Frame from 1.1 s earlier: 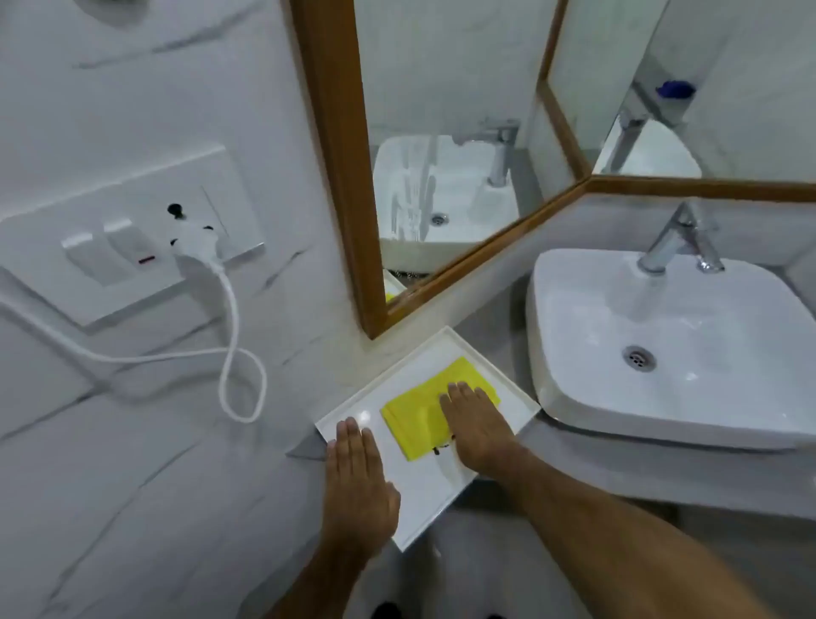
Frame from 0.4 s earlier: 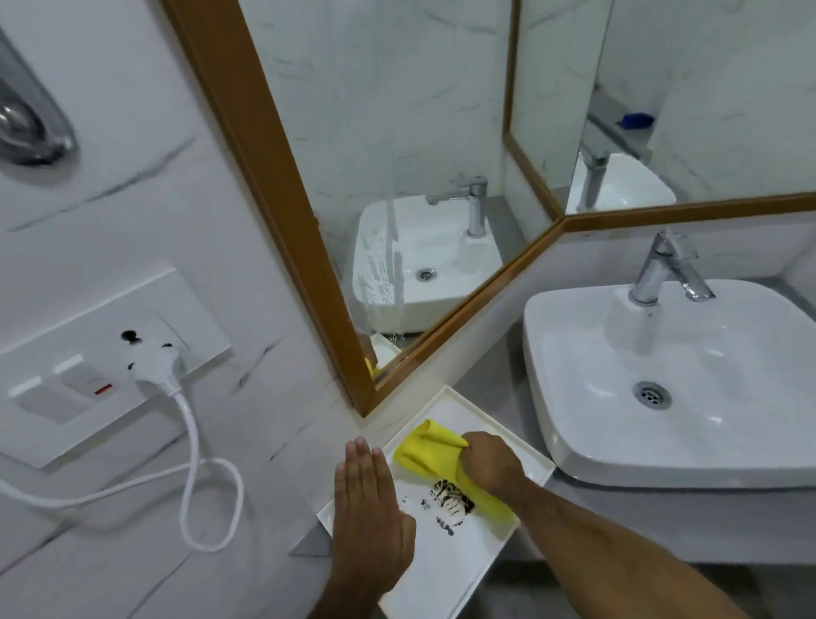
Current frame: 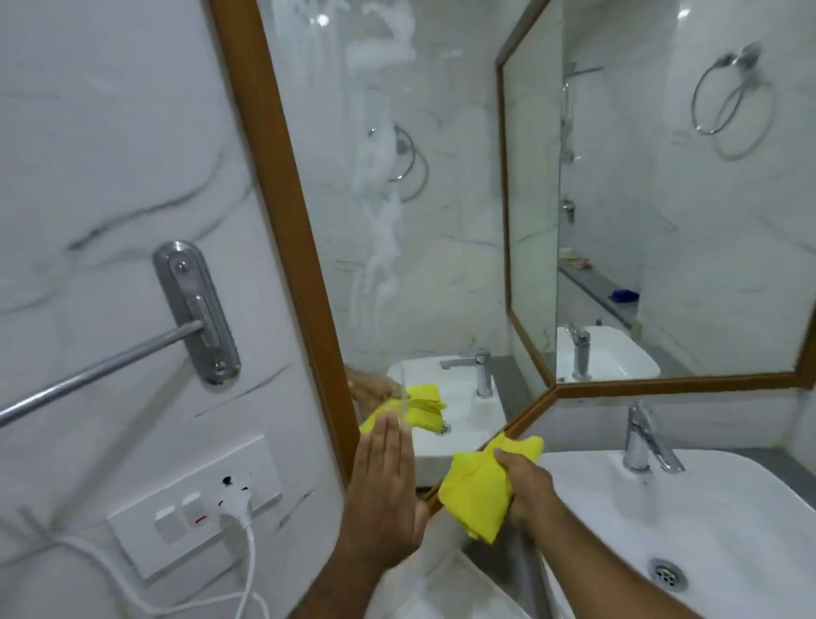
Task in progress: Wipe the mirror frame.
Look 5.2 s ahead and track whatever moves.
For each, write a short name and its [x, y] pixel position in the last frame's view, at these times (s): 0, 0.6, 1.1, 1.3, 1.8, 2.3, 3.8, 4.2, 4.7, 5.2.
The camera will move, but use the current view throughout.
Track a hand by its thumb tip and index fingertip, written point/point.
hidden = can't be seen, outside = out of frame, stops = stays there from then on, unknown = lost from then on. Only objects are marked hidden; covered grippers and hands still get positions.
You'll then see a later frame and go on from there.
yellow cloth: [485, 485] [500, 35] outside [340, 13] [342, 67] [338, 32] [372, 246] [397, 361] [392, 370] [386, 343]
left hand: [418, 502]/[396, 437] [239, 67]/outside outside outside [250, 70]/outside [266, 119]/outside [318, 296]/[289, 156] [339, 327]/[302, 195] [348, 339]/[299, 219] [360, 342]/[298, 261]
right hand: [487, 459]/[482, 465] [445, 46]/[468, 40] outside [285, 34]/outside [294, 101]/[290, 26] [282, 70]/outside [324, 273]/[324, 219] [354, 395]/[350, 349] [352, 397]/[355, 352] [343, 371]/[348, 323]

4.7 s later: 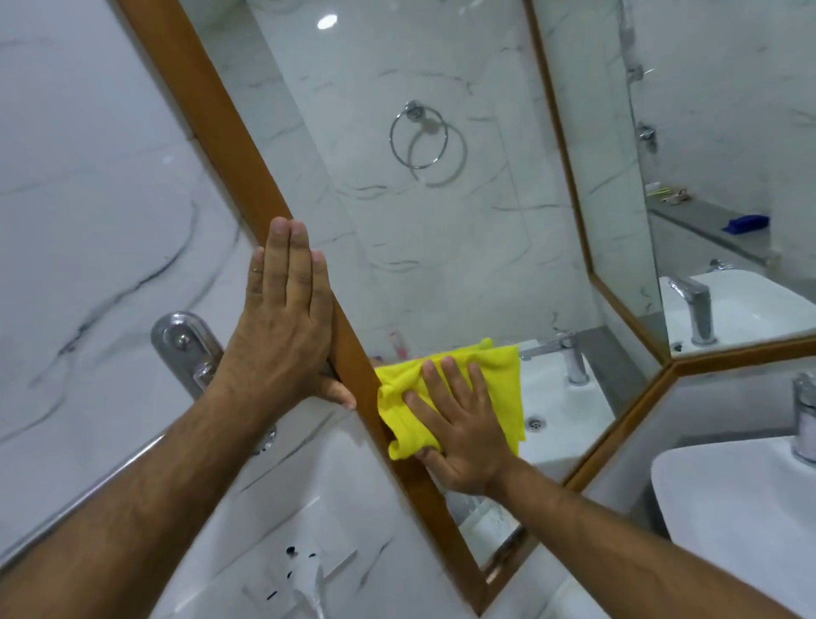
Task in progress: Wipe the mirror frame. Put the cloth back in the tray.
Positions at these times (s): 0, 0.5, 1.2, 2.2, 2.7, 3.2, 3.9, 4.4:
yellow cloth: [453, 396] [438, 367] [546, 582] [384, 241] [471, 484] [511, 566] [443, 349] [540, 548]
left hand: [383, 383]/[304, 250] [398, 384]/[318, 294] [390, 421]/[326, 276] [323, 320]/[285, 137] [376, 391]/[338, 219] [402, 424]/[345, 278] [374, 358]/[330, 304] [474, 542]/[430, 499]
right hand: [411, 436]/[406, 382] [394, 408]/[389, 352] [530, 591]/[503, 599] [403, 266]/[379, 233] [477, 492]/[452, 481] [517, 554]/[502, 566] [440, 374]/[421, 335] [543, 581]/[492, 556]

